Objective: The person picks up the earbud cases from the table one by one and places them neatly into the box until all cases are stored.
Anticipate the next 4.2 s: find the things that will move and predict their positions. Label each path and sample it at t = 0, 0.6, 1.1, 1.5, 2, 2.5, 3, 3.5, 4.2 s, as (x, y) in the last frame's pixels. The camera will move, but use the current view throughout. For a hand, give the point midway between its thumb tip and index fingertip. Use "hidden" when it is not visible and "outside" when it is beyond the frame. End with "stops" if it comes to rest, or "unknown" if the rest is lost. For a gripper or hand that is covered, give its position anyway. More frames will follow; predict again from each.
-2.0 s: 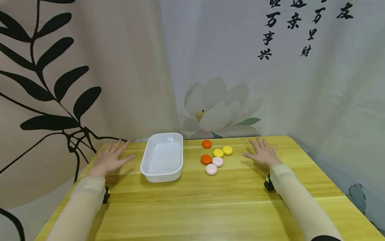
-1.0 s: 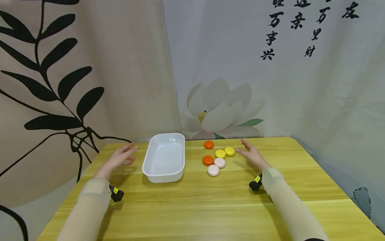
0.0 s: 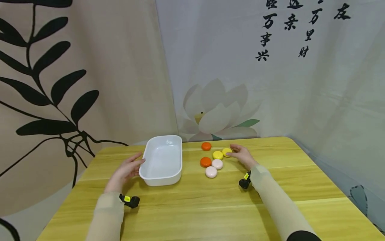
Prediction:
yellow earbud case: (227, 152) (227, 152) (227, 152) (227, 152) (227, 152) (229, 150) (229, 148) (228, 144) (227, 139)
right hand: (225, 149) (224, 150) (223, 150) (222, 151) (222, 151) (224, 150) (223, 147) (224, 144) (222, 139)

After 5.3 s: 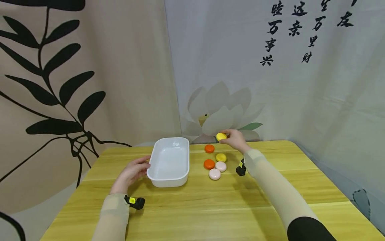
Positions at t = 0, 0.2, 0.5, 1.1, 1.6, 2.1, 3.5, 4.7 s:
yellow earbud case: (221, 137) (220, 135) (218, 133) (213, 130) (208, 129) (204, 128) (191, 131) (186, 130)
right hand: (216, 136) (215, 135) (213, 133) (207, 130) (203, 129) (199, 128) (186, 131) (182, 131)

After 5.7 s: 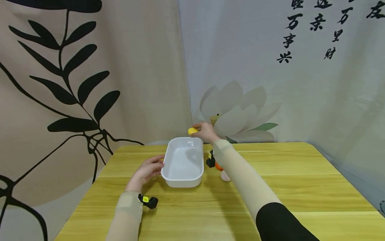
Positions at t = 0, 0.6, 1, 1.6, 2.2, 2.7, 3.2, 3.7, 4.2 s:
yellow earbud case: (193, 131) (190, 133) (188, 134) (186, 136) (184, 139) (182, 142) (181, 144) (180, 148) (179, 153)
right hand: (188, 131) (186, 133) (183, 135) (181, 137) (179, 139) (178, 142) (177, 144) stops

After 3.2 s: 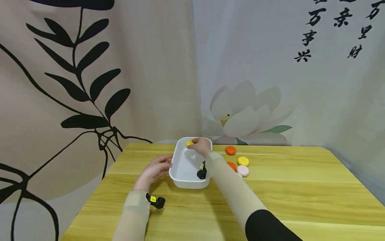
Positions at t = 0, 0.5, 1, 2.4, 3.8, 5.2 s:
yellow earbud case: (189, 144) (188, 148) (188, 153) stops
right hand: (186, 144) (186, 146) (186, 146) (239, 147) (242, 160) (241, 157)

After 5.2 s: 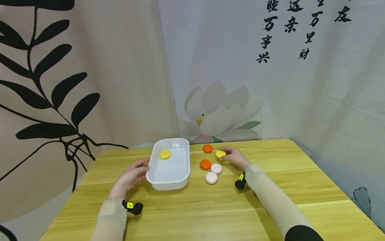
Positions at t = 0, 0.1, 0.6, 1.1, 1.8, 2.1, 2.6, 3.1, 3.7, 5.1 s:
yellow earbud case: (221, 155) (221, 154) (220, 150) (219, 148) (216, 143) (216, 141) (212, 137) (210, 134) (206, 133) (199, 127)
right hand: (216, 154) (216, 153) (215, 149) (214, 147) (211, 143) (211, 140) (207, 137) (205, 134) (201, 134) (194, 128)

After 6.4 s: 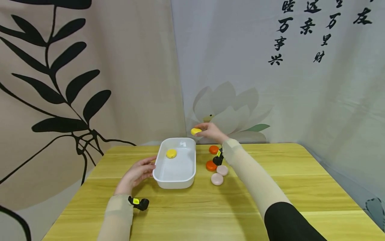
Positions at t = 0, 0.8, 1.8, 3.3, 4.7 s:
yellow earbud case: (196, 131) (190, 133) (184, 136) (183, 147) (184, 154)
right hand: (191, 131) (185, 134) (179, 136) (177, 148) (179, 144)

